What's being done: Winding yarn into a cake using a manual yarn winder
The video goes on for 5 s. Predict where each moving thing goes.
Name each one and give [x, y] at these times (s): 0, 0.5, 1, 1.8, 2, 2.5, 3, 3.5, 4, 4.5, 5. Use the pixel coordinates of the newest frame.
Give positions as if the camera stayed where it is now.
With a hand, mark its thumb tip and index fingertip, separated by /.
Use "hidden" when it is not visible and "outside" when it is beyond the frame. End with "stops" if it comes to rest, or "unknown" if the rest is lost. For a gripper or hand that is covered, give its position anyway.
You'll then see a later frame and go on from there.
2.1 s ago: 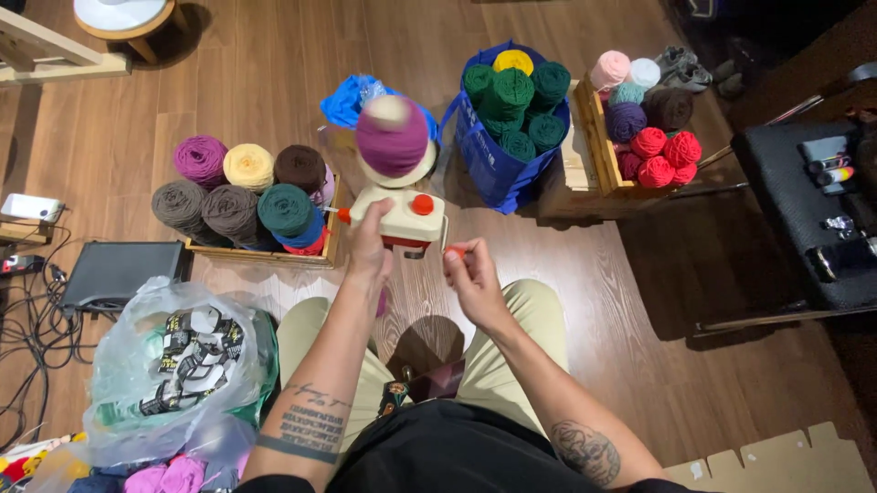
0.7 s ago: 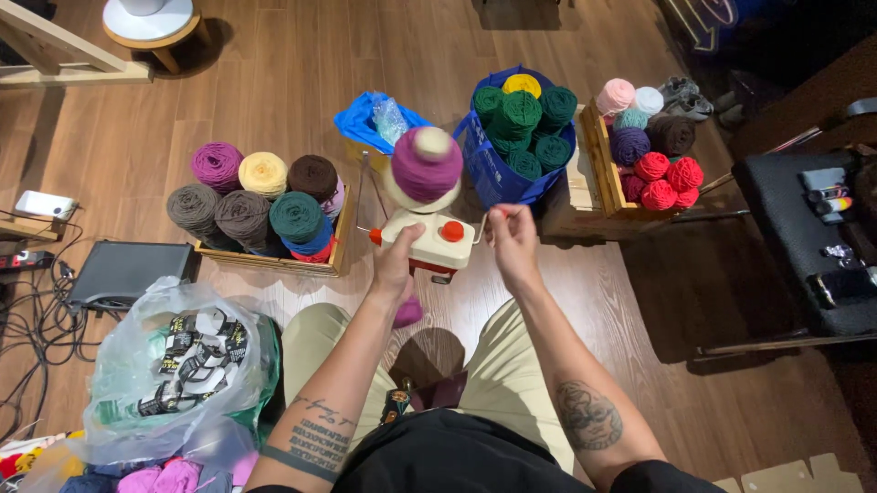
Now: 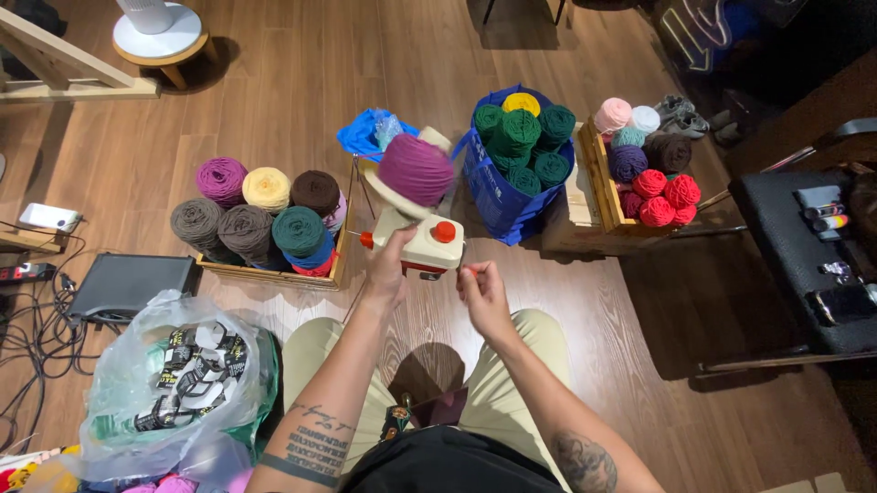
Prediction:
cream and red yarn winder with purple yarn cake: [418, 231] [424, 232] [432, 232] [436, 230] [445, 236] [432, 248] [425, 244] [424, 240] [437, 242] [415, 227] [421, 239]
small purple yarn skein: [372, 324] [361, 279] [401, 284] [455, 292] [455, 314] [442, 313] [443, 312] [449, 301] [411, 325] [326, 312] [331, 321]
left hand: [422, 236]/[407, 220] [420, 231]/[405, 216] [421, 231]/[410, 215] [435, 230]/[419, 215] [444, 234]/[429, 218] [427, 246]/[418, 234] [417, 235]/[407, 227] [420, 235]/[407, 228] [435, 239]/[422, 227] [413, 223]/[401, 210] [422, 231]/[409, 223]
right hand: [465, 271]/[466, 268] [493, 210]/[498, 201] [484, 241]/[486, 241] [490, 243]/[491, 242] [514, 218]/[518, 213] [484, 256]/[485, 258] [471, 271]/[473, 274] [467, 285]/[469, 281] [502, 228]/[503, 230] [460, 275]/[458, 270] [481, 257]/[484, 243]

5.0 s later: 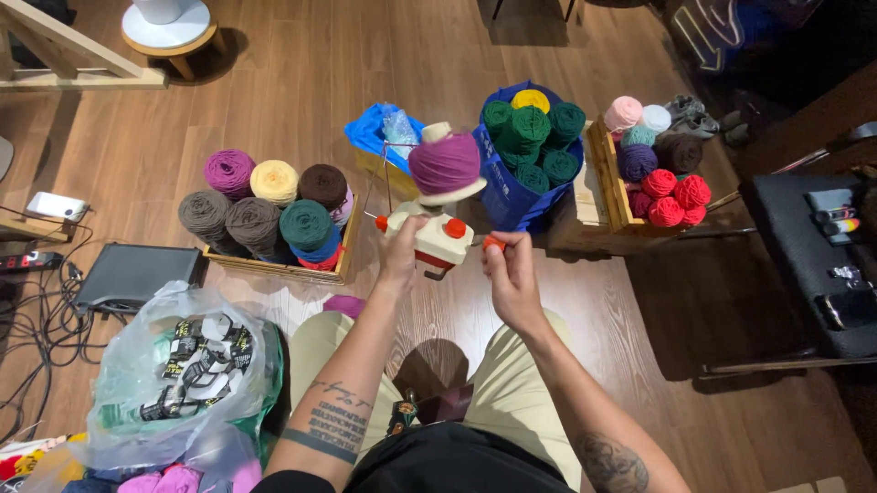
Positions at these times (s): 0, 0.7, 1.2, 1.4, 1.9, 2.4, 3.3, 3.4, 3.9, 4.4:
small purple yarn skein: [344, 307] [382, 332] [406, 349] [413, 337] [398, 329] [372, 299] [515, 276] [516, 271] [461, 280] [416, 301]
right hand: [492, 247]/[495, 233] [506, 204]/[506, 196] [479, 271]/[475, 263] [512, 218]/[508, 211] [473, 273]/[470, 264] [520, 207]/[517, 197] [513, 215]/[512, 207] [514, 206]/[511, 196] [480, 275]/[477, 265] [508, 223]/[506, 213]

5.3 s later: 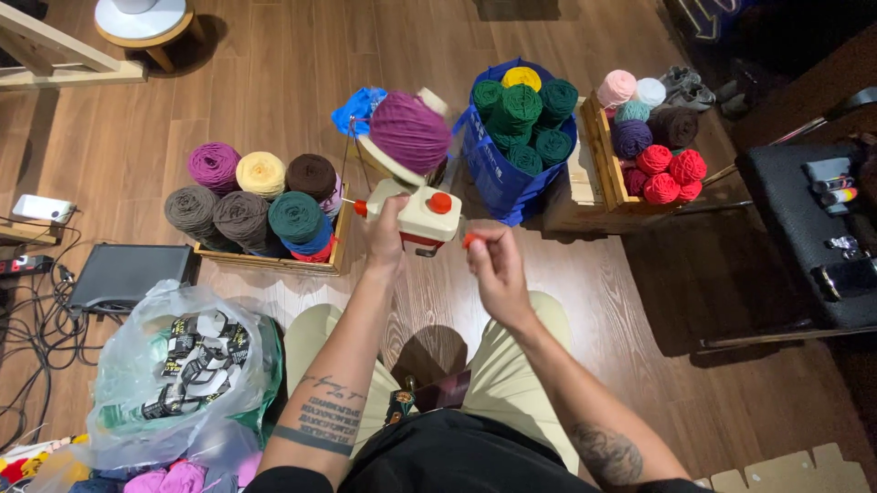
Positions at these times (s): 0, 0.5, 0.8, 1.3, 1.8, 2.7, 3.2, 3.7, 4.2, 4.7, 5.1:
cream and red yarn winder with purple yarn cake: [417, 208] [425, 214] [428, 210] [439, 213] [421, 198] [424, 212] [437, 219] [441, 222] [438, 214] [425, 210] [432, 215]
small purple yarn skein: [377, 261] [361, 246] [379, 206] [391, 198] [415, 250] [451, 329] [457, 330] [463, 331] [468, 332] [352, 279] [411, 277]
left hand: [419, 197]/[405, 185] [422, 211]/[409, 200] [415, 204]/[409, 197] [440, 212]/[423, 197] [416, 198]/[400, 178] [417, 205]/[402, 192] [431, 213]/[419, 206] [442, 216]/[428, 206] [437, 212]/[421, 194] [422, 207]/[409, 193] [435, 208]/[419, 193]
right hand: [475, 241]/[473, 231] [479, 235]/[475, 231] [503, 191]/[501, 182] [519, 183]/[516, 173] [473, 241]/[471, 237] [474, 255]/[473, 250] [508, 200]/[508, 191] [512, 225]/[513, 212] [491, 237]/[490, 231] [483, 248]/[484, 235] [503, 197]/[507, 188]

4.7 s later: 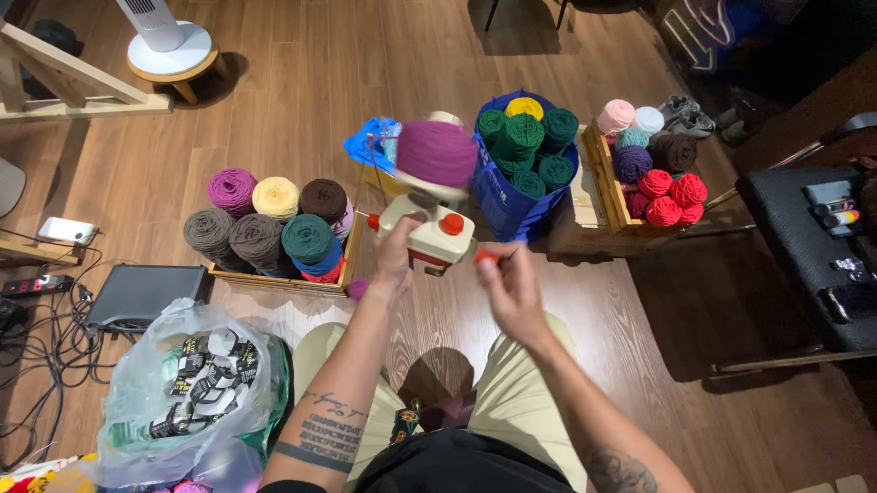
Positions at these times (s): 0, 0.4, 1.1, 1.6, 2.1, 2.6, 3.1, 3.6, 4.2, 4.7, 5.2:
small purple yarn skein: [359, 289] [415, 289] [414, 293] [408, 261] [355, 294] [378, 328] [403, 367] hidden hidden hidden [445, 282]
left hand: [426, 222]/[414, 209] [438, 223]/[424, 209] [442, 228]/[423, 206] [416, 210]/[398, 198] [431, 228]/[417, 211] [426, 219]/[408, 201] [418, 210]/[400, 193] [433, 229]/[418, 214] [447, 222]/[429, 201] [416, 225]/[402, 213] [417, 223]/[406, 214]
right hand: [483, 260]/[485, 248] [503, 213]/[507, 205] [490, 234]/[492, 230] [461, 274]/[463, 261] [504, 204]/[505, 193] [472, 249]/[473, 244] [469, 259]/[471, 247] [507, 209]/[508, 197] [499, 221]/[502, 215] [460, 281]/[462, 272] [469, 278]/[470, 267]

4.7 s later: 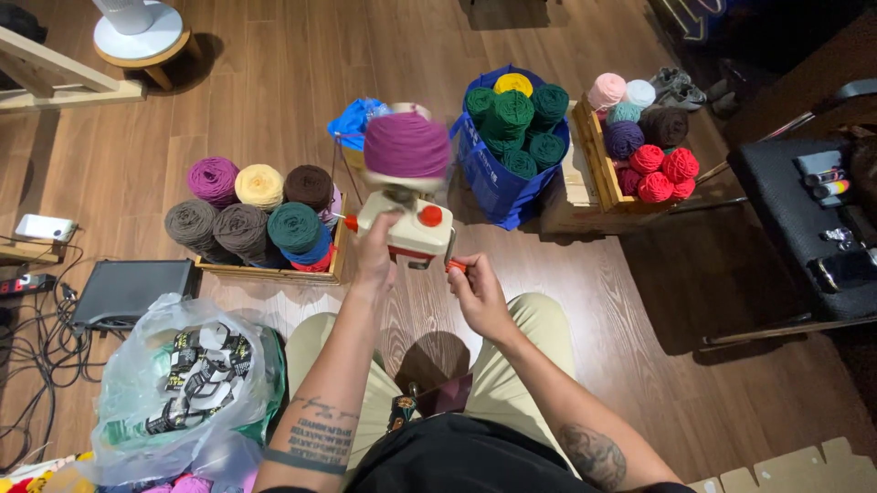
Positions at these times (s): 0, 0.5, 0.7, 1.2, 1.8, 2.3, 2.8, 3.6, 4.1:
cream and red yarn winder with purple yarn cake: [408, 218] [412, 223] [419, 226] [435, 234] [434, 229] [421, 228] [414, 228] [419, 226] [431, 226]
small purple yarn skein: hidden [438, 273] [432, 285] [416, 316] [397, 352] [372, 329] [344, 304] [454, 371] [480, 348]
left hand: [406, 215]/[391, 202] [407, 213]/[396, 204] [421, 218]/[407, 206] [436, 226]/[423, 208] [434, 225]/[415, 209] [421, 219]/[403, 205] [409, 222]/[392, 207] [417, 218]/[403, 203] [420, 235]/[406, 222]
right hand: [453, 271]/[455, 262] [462, 268]/[462, 257] [461, 275]/[462, 268] [516, 225]/[518, 212] [502, 212]/[504, 206] [467, 257]/[466, 251] [462, 276]/[464, 264] [475, 257]/[477, 242] [503, 208]/[504, 201]

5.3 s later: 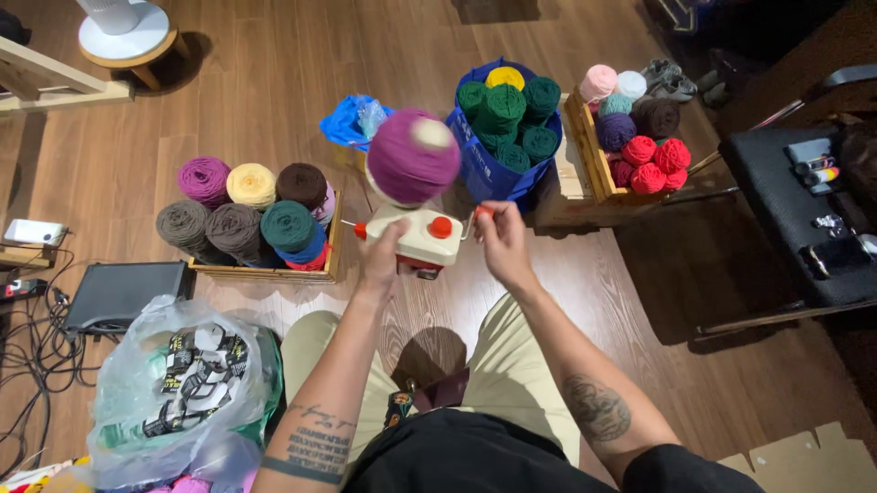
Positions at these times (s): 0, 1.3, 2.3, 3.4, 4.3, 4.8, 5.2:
cream and red yarn winder with purple yarn cake: [415, 229] [400, 214] [420, 232] [404, 216] [398, 228] [395, 219] [412, 229]
small purple yarn skein: hidden [385, 292] hidden hidden [407, 306] [454, 348] [401, 313]
left hand: [406, 225]/[396, 218] [396, 213]/[382, 199] [411, 236]/[401, 222] [404, 207]/[391, 191] [387, 228]/[376, 218] [385, 212]/[370, 202] [414, 222]/[396, 206]
right hand: [481, 213]/[482, 205] [445, 264]/[446, 255] [494, 208]/[495, 196] [448, 269]/[450, 260] [454, 242]/[455, 233] [446, 271]/[446, 257] [482, 203]/[481, 196]

